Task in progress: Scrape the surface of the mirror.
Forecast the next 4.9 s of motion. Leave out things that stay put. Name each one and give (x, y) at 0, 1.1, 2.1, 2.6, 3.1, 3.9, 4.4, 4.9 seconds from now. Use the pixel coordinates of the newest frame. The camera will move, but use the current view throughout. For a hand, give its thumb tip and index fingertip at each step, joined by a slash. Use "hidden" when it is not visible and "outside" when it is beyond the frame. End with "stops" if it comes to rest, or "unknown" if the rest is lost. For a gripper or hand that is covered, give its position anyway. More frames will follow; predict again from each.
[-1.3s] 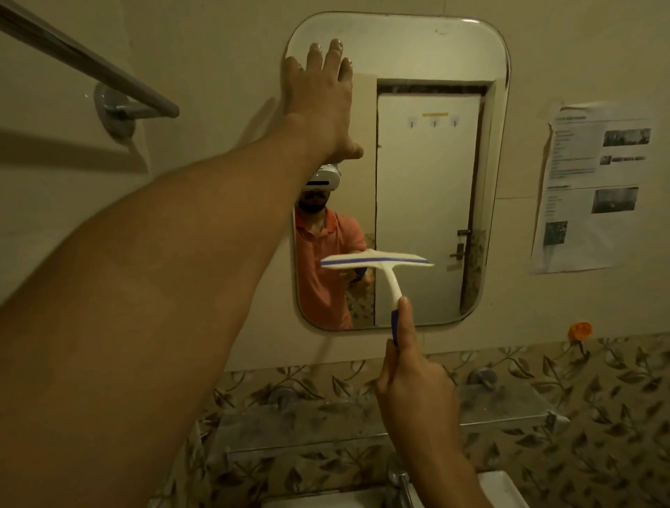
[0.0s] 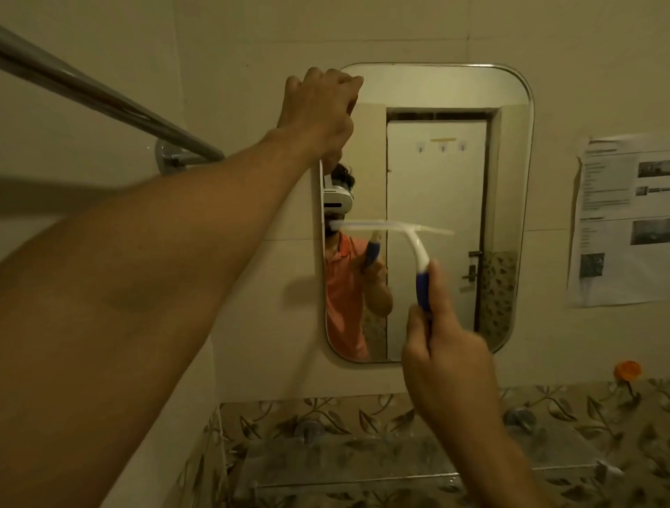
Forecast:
white squeegee with blue handle: (420, 255) (381, 230) (382, 365) (387, 392) (463, 248) (432, 359) (433, 417) (486, 318)
left hand: (333, 120)/(351, 81) (359, 144)/(343, 97) (369, 168)/(347, 98) (368, 169)/(346, 97) (368, 169)/(349, 95) (367, 172)/(349, 101) (369, 170)/(350, 95) (349, 152)/(343, 105)
right hand: (409, 306)/(434, 249) (365, 281)/(398, 228) (373, 445)/(404, 393) (377, 465)/(408, 411) (458, 299)/(480, 243) (426, 429)/(459, 374) (429, 489)/(458, 425) (472, 378)/(497, 321)

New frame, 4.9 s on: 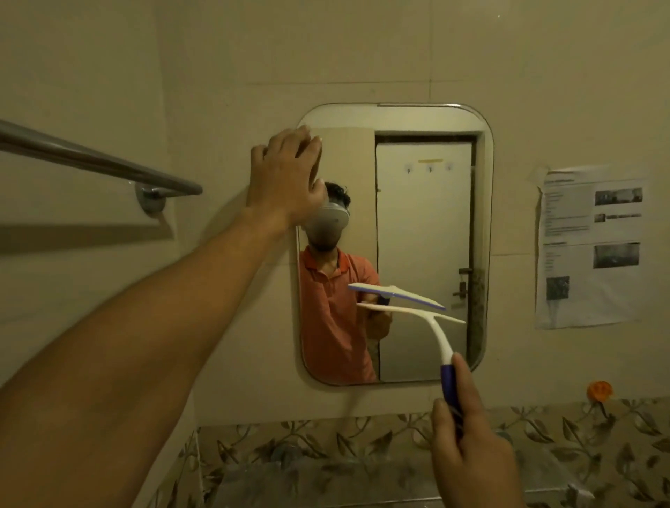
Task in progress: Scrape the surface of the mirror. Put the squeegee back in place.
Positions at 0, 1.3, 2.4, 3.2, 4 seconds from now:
white squeegee with blue handle: (444, 344) (570, 377) outside outside outside
left hand: (320, 184)/(314, 141) (607, 454)/(582, 433) outside outside outside
right hand: (430, 403)/(452, 347) (566, 419)/(570, 374) outside outside outside

